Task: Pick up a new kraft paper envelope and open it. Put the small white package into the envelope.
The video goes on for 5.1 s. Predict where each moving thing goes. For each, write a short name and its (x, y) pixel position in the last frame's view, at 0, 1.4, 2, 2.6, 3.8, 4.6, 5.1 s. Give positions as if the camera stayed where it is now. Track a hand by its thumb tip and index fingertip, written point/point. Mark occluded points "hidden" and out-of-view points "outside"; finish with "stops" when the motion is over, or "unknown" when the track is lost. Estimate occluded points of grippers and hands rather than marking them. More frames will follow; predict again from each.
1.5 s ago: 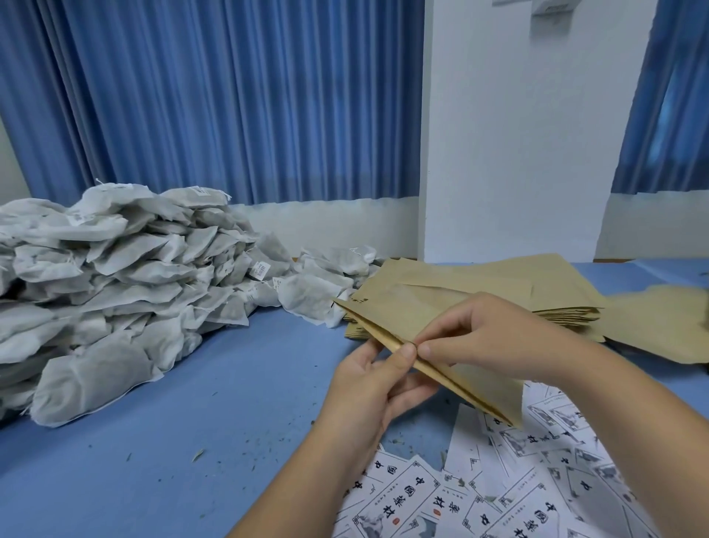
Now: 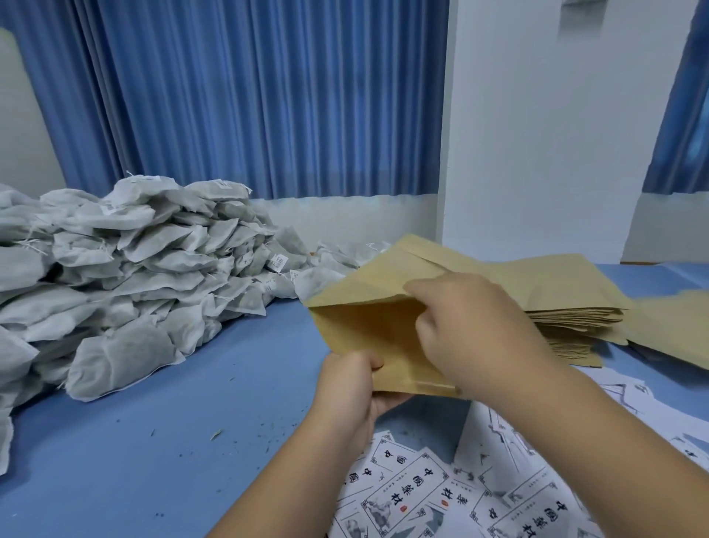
kraft paper envelope: (388, 316) (337, 313) (336, 318) (345, 308) (354, 311) (384, 294) (341, 320)
white fabric sachet: (120, 357) (120, 357) (111, 367) (215, 374) (287, 354) (278, 351) (283, 365)
left hand: (379, 366)/(386, 345) (209, 334)/(209, 317) (179, 340)/(172, 327) (294, 371)/(254, 391) (301, 376)/(292, 314) (313, 356)/(306, 330) (268, 335)/(266, 358)
right hand: (428, 310)/(421, 315) (351, 298)/(322, 302) (351, 305)/(328, 296) (370, 293)/(343, 285) (361, 299)/(333, 297) (297, 317)/(275, 316) (272, 311)/(238, 306)

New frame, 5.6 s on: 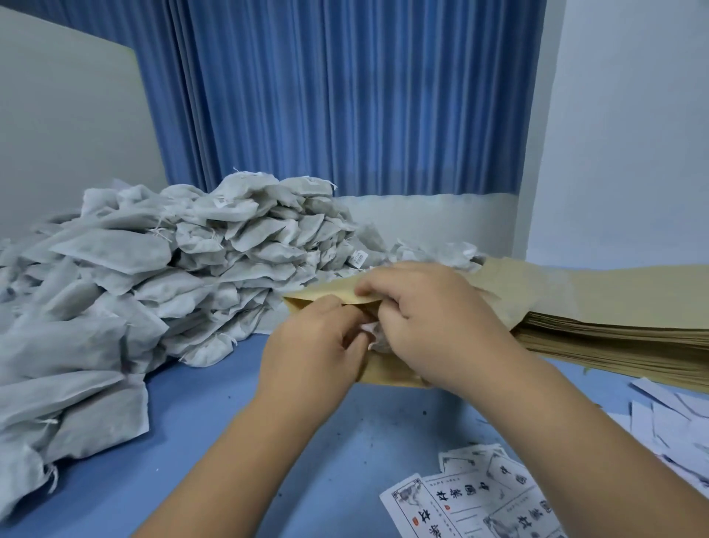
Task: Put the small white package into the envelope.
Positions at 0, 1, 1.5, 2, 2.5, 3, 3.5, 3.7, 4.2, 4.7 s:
kraft paper envelope: (427, 316) (398, 323) (419, 297) (460, 310) (465, 315) (466, 314) (466, 315) (481, 318) (492, 319) (491, 312)
white fabric sachet: (374, 336) (392, 333) (424, 299) (460, 313) (463, 315) (466, 316) (464, 315) (463, 321) hidden hidden
white fabric sachet: (255, 272) (255, 272) (271, 263) (360, 396) (370, 409) (352, 409) (382, 357) (418, 332) (463, 305) (479, 315)
left hand: (362, 334)/(364, 352) (266, 282)/(279, 252) (263, 263)/(266, 257) (369, 361)/(365, 360) (372, 425)/(391, 345) (353, 399)/(378, 375) (374, 354)/(384, 310) (394, 337)/(399, 292) (435, 297)/(447, 270) (443, 302)/(441, 306)
right hand: (388, 303)/(360, 299) (411, 296)/(373, 286) (449, 274)/(421, 270) (486, 282)/(441, 267) (485, 286)/(440, 275) (491, 288)/(446, 280) (484, 288)/(441, 279) (476, 289)/(435, 280) (467, 278)/(434, 271) (471, 276)/(434, 257)

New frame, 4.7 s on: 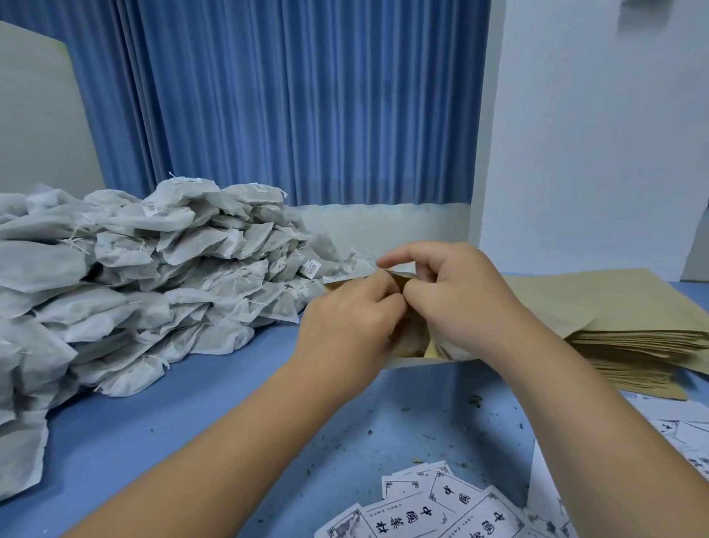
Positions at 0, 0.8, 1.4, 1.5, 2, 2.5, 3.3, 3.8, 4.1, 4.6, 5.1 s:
kraft paper envelope: (432, 324) (443, 316) (431, 313) (430, 314) (387, 313) (408, 324) (424, 320) (426, 319) (428, 320) (437, 318) (405, 325)
white fabric sachet: (408, 331) (398, 303) (409, 308) (405, 309) (406, 323) (408, 336) (427, 333) (434, 332) (437, 331) hidden hidden
white fabric sachet: (222, 338) (222, 338) (222, 338) (222, 338) (222, 338) (222, 338) (311, 349) (326, 359) (329, 366) (412, 336) (399, 344)
left hand: (384, 315)/(384, 318) (378, 301)/(384, 270) (392, 344)/(406, 363) (394, 346)/(401, 366) (380, 343)/(393, 335) (271, 341)/(277, 343) (307, 343)/(313, 342) (325, 373)/(336, 338) (323, 385)/(347, 343) (392, 372)/(398, 328) (388, 336)/(398, 333)
right hand: (412, 286)/(373, 267) (437, 280)/(400, 263) (425, 280)/(384, 268) (415, 283)/(373, 272) (398, 278)/(354, 275) (424, 287)/(385, 284) (443, 284)/(404, 279) (447, 284)/(411, 281) (455, 286)/(415, 285) (445, 283)/(408, 283) (404, 289)/(358, 285)

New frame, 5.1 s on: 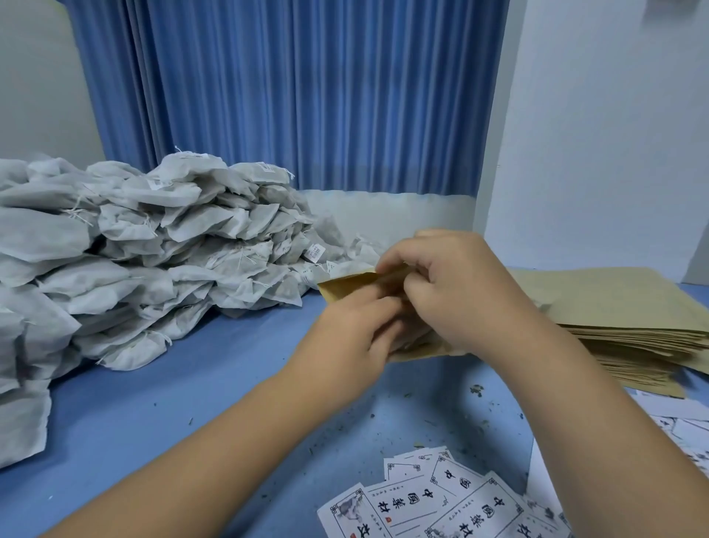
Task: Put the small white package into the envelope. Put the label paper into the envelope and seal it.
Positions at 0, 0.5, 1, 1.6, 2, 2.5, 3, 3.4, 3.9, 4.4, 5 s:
kraft paper envelope: (415, 311) (441, 313) (490, 313) (571, 299) (592, 299) (558, 320) (561, 333) (558, 333) (561, 334) (563, 333) (574, 325)
white fabric sachet: (410, 329) (432, 310) (491, 307) (604, 298) (603, 301) (605, 317) (627, 346) (626, 348) (644, 349) (637, 342) (636, 333)
printed paper label: hidden hidden hidden hidden hidden hidden (592, 492) (601, 493) (616, 489) (577, 443) (567, 371)
left hand: (397, 321)/(406, 319) (404, 280)/(400, 226) (449, 286)/(474, 278) (522, 277)/(553, 271) (554, 284)/(571, 291) (513, 288)/(524, 303) (517, 289)/(551, 298) (516, 292)/(550, 288) (514, 292)/(551, 292) (514, 298)/(542, 297) (530, 307)/(563, 295)
right hand: (416, 274)/(369, 268) (450, 280)/(415, 257) (504, 289)/(494, 255) (564, 364)/(520, 339) (541, 377)/(525, 348) (586, 366)/(523, 322) (598, 489)/(567, 477) (593, 497)/(568, 474) (590, 494)/(582, 483) (630, 437)/(638, 451) (621, 413)/(635, 405)

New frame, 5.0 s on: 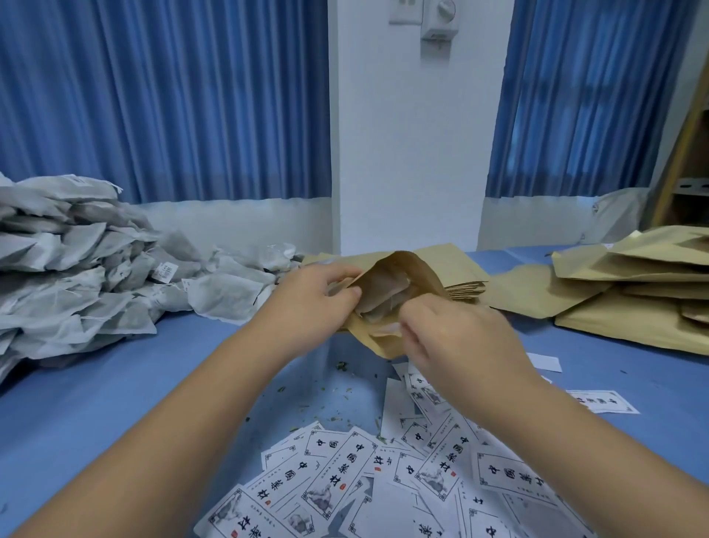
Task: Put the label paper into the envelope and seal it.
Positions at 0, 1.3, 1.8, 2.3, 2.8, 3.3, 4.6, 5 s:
kraft paper envelope: (388, 294) (383, 278) (388, 278) (359, 291) (267, 362) (233, 457) (232, 428) (226, 441)
white fabric sachet: (383, 288) (380, 273) (384, 274) (358, 280) (269, 336) (238, 476) hidden hidden
printed paper label: (388, 329) (355, 308) (353, 305) (344, 306) (245, 394) (190, 530) hidden hidden
left hand: (359, 287)/(377, 272) (329, 285)/(375, 274) (331, 286)/(356, 289) (316, 267)/(341, 260) (172, 366)/(213, 328) outside/(150, 500) outside outside
right hand: (424, 349)/(426, 341) (354, 311)/(337, 309) (354, 307)/(345, 319) (427, 366)/(397, 340) (362, 391)/(345, 393) (328, 518)/(295, 468) (339, 460)/(330, 484) (367, 479)/(349, 482)

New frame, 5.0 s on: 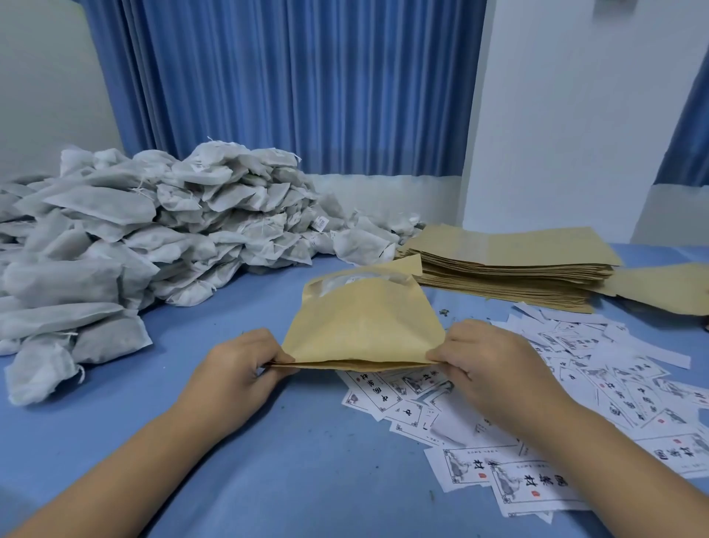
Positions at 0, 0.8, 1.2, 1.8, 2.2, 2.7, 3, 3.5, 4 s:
kraft paper envelope: (361, 322) (369, 322) (380, 319) (385, 313) (388, 314) (377, 308) (384, 314) (570, 271) outside
left hand: (286, 369)/(290, 371) (310, 365)/(296, 377) (336, 383)/(330, 379) (388, 380)/(378, 374) (376, 372)/(367, 354) (326, 337)/(301, 310) (297, 329)/(310, 322) (529, 315)/(530, 293) outside
right hand: (451, 379)/(438, 371) (440, 384)/(426, 372) (432, 374)/(422, 367) (434, 368)/(434, 370) (439, 365)/(440, 355) (429, 355)/(413, 342) (445, 367)/(418, 347) (643, 368)/(619, 332) outside

